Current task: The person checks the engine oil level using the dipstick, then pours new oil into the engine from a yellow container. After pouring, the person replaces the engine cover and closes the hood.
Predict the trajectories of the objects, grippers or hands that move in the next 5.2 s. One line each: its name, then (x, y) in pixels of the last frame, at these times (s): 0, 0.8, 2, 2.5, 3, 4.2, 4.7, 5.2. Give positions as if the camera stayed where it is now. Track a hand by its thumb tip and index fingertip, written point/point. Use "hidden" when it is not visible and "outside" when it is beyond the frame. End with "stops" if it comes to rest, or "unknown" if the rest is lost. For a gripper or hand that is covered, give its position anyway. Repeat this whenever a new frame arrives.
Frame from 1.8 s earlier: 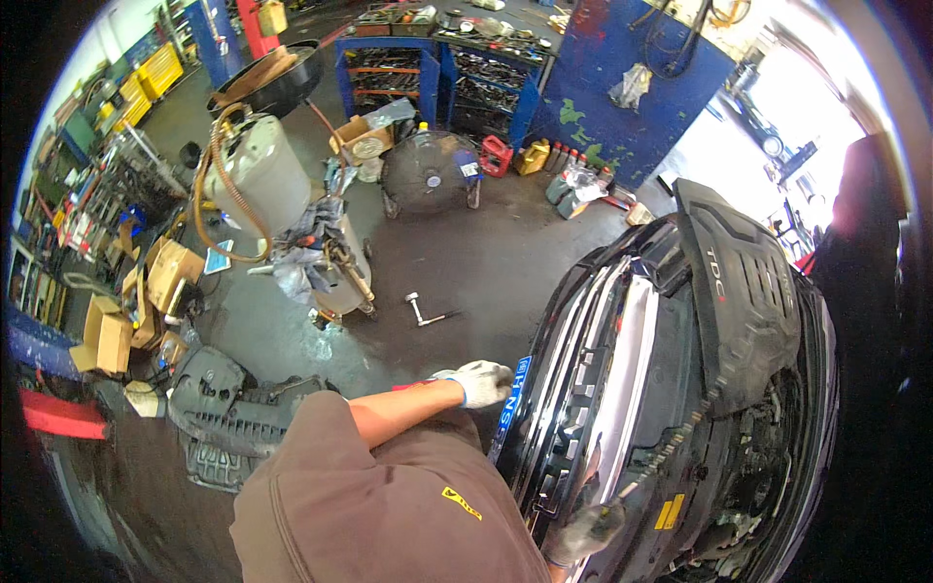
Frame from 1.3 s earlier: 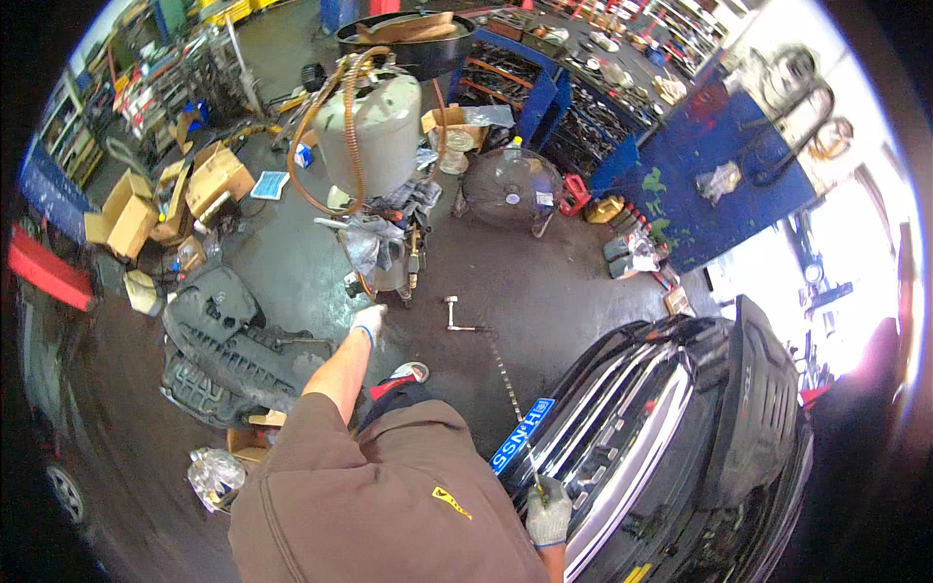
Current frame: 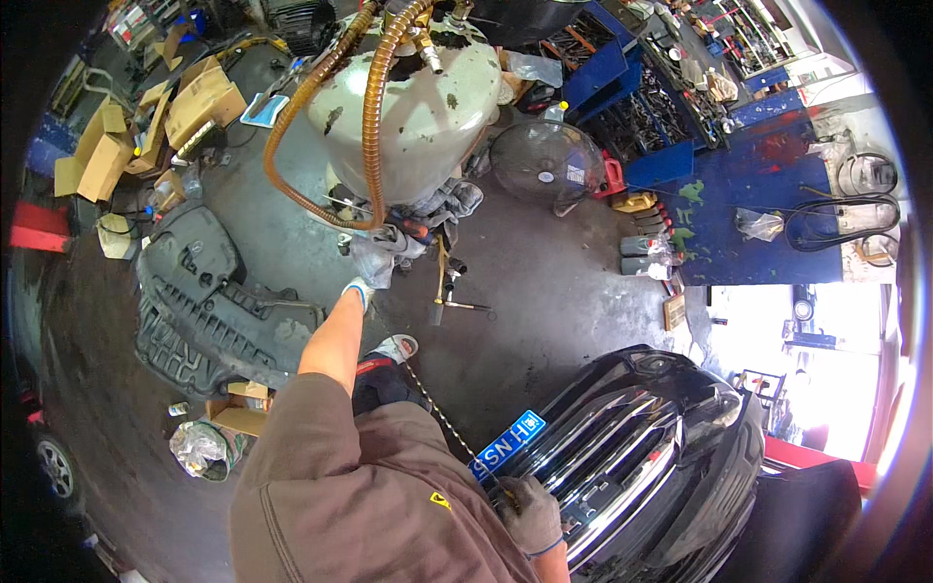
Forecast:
oil dipstick with yellow ring handle: (443, 423) (457, 422) (439, 418) (432, 405) (442, 398) (559, 513) outside outside
gray cloth rag: (375, 258) (370, 262) (379, 257) (375, 252) (377, 253) (470, 343) hidden hidden
left hand: (376, 281)/(375, 287) (351, 250)/(366, 253) (372, 260)/(378, 261) (355, 256)/(366, 254) (356, 263)/(367, 260) (603, 446)/(606, 440) outside/(703, 581) (675, 576)/(679, 570)
right hand: (501, 501)/(501, 485) (506, 505)/(508, 489) (501, 513)/(500, 493) (499, 518)/(502, 504) (503, 513)/(505, 497) outside outside outside

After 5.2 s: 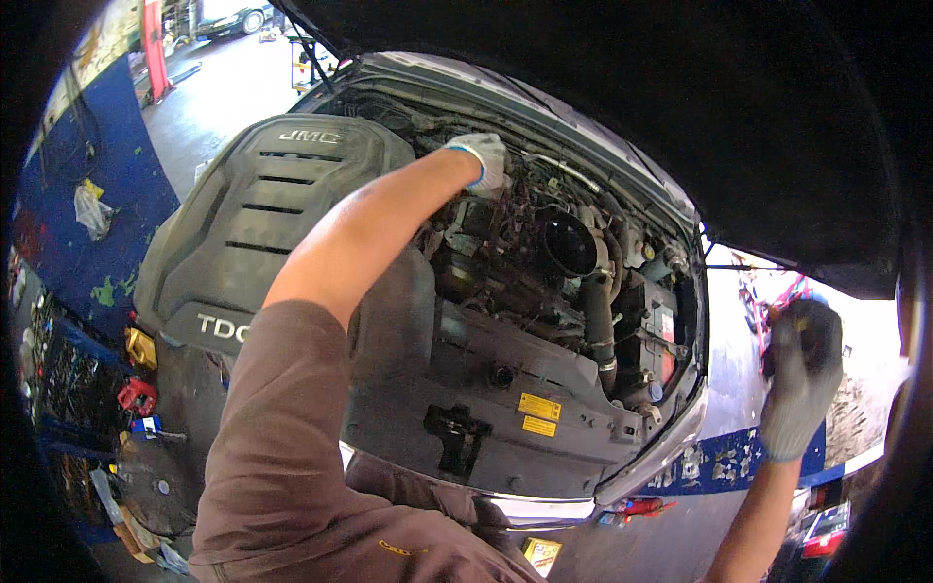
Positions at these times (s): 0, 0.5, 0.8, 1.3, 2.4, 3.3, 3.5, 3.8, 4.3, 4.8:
oil dipstick with yellow ring handle: (641, 208) (598, 116) (595, 115) (570, 67) hidden (535, 83) (580, 69) (676, 142) (673, 386) (633, 450)
left hand: (496, 178)/(486, 168) (489, 167)/(471, 159) (494, 169)/(467, 160) (496, 148)/(470, 140) (191, 410)/(191, 406) (258, 418)/(252, 412) (342, 427)/(339, 411) (443, 435)/(449, 411) (579, 283)/(594, 285) (594, 355)/(604, 346)
right hand: (781, 315)/(790, 310) (711, 119)/(719, 118) (703, 110)/(711, 100) (645, 47)/(662, 32) (460, 191)/(463, 195) (541, 58)/(561, 54) (621, 26)/(644, 31) (760, 139)/(765, 149) (746, 478)/(752, 473) (680, 546)/(680, 541)

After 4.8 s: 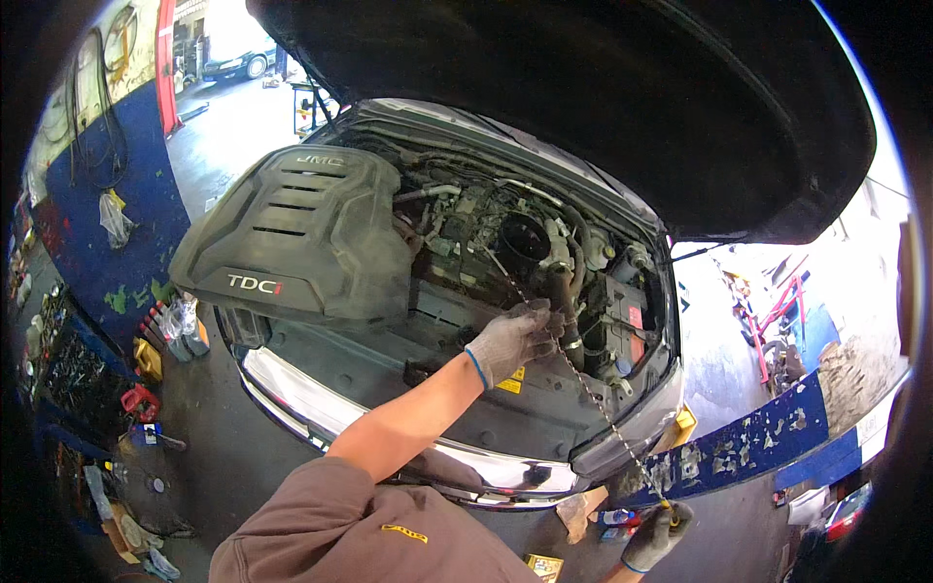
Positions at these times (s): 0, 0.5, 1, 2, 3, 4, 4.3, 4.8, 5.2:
oil dipstick with yellow ring handle: (595, 399) (587, 400) (571, 391) (580, 307) (527, 138) (494, 112) (468, 104) (476, 99) (456, 145)
left hand: (540, 307)/(550, 303) (545, 335)/(555, 334) (539, 344)/(548, 340) (498, 239)/(494, 243) (467, 181)/(453, 177) (460, 176)/(445, 170) (434, 184)/(435, 163) (181, 319)/(174, 317) (215, 372)/(212, 369)
right hand: (670, 511)/(670, 508) (653, 507)/(663, 501) (649, 492)/(654, 484) (686, 408)/(691, 402) (620, 140)/(622, 147) (560, 89)/(569, 97) (482, 93)/(500, 96) (478, 99)/(493, 107) (464, 156)/(475, 160)

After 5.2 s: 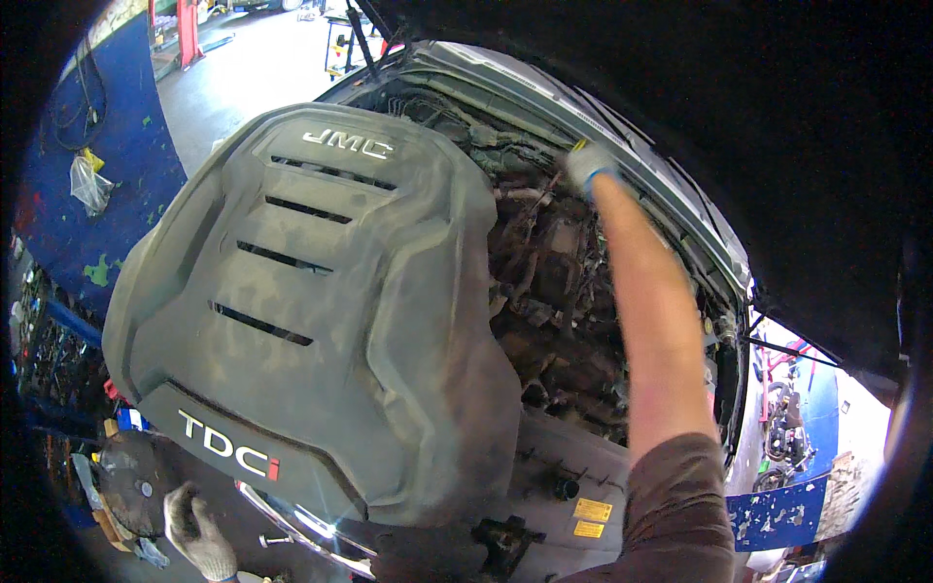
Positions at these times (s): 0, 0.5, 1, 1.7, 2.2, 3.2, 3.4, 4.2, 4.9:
oil dipstick with yellow ring handle: (577, 149) (521, 222) stops
yellow oil jug: hidden hidden hidden outside outside outside outside (702, 577) (728, 427)
yellow oil jug cap: hidden hidden hidden outside outside outside outside (704, 534) (566, 549)
left hand: (199, 499)/(193, 489) (249, 509)/(244, 502) (344, 535)/(332, 519) (521, 570)/(517, 561) (497, 551)/(487, 538) outside outside (682, 567)/(709, 540) (582, 553)/(580, 531)
right hand: (567, 155)/(576, 162) (524, 205)/(534, 205) (582, 269)/(575, 249) outside outside outside outside outside (726, 456)/(754, 417)

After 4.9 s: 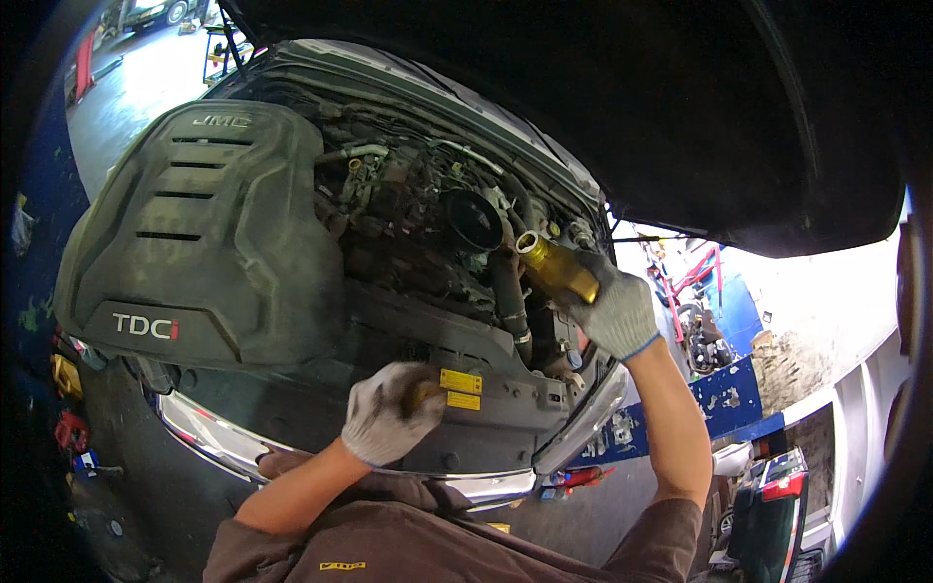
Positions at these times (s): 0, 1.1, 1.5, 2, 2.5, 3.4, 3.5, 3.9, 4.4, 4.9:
yellow oil jug: (561, 277) (595, 248) (599, 248) (577, 238) (561, 243) (592, 233) (588, 245) outside outside outside
yellow oil jug cap: (423, 395) (360, 424) (358, 424) (358, 422) (357, 420) (308, 487) (290, 518) hidden hidden hidden
left hand: (442, 399)/(428, 373) (378, 429)/(362, 404) (379, 428)/(361, 402) (377, 427)/(360, 402) (373, 422)/(358, 401) (334, 493)/(288, 468) (325, 524)/(267, 499) unknown
right hand: (564, 297)/(579, 258) (537, 236)/(537, 218) (540, 233)/(539, 218) (529, 228)/(542, 210) (559, 211)/(581, 187) (659, 231)/(674, 201) (664, 262)/(680, 218) outside unknown

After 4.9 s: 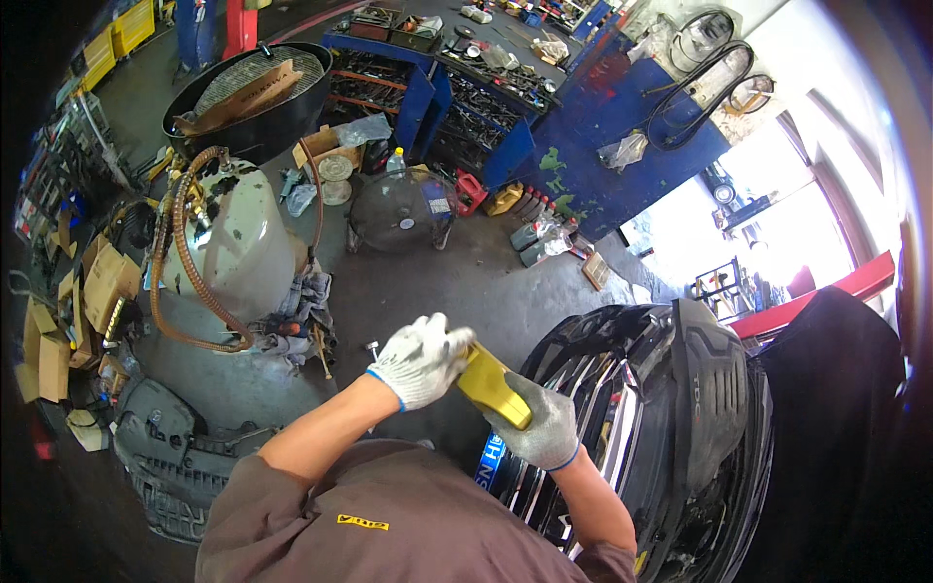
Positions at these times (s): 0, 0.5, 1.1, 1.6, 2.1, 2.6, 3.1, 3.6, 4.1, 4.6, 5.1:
yellow oil jug: (491, 386) (487, 346) (496, 329) (497, 304) (475, 303) (485, 329) (519, 372) (648, 558) outside outside (711, 580)
yellow oil jug cap: (461, 350) (444, 330) (448, 318) (457, 292) (433, 283) (447, 316) (487, 341) (655, 519) (708, 539) (618, 495) (612, 504)
left hand: (463, 364)/(459, 343) (451, 337)/(439, 322) (460, 323)/(438, 323) (453, 305)/(465, 277) (456, 287)/(425, 282) (464, 320)/(441, 314) (488, 351)/(500, 336) (651, 536)/(663, 513) (701, 554)/(709, 539) (623, 505)/(621, 493) (611, 512)/(622, 498)
right hand: (490, 414)/(508, 380) (491, 373)/(499, 340) (502, 351)/(502, 322) (506, 319)/(506, 286) (484, 325)/(489, 289) (490, 345)/(496, 314) (518, 395)/(535, 360) (633, 580)/(663, 554) outside outside (718, 568)/(723, 559)

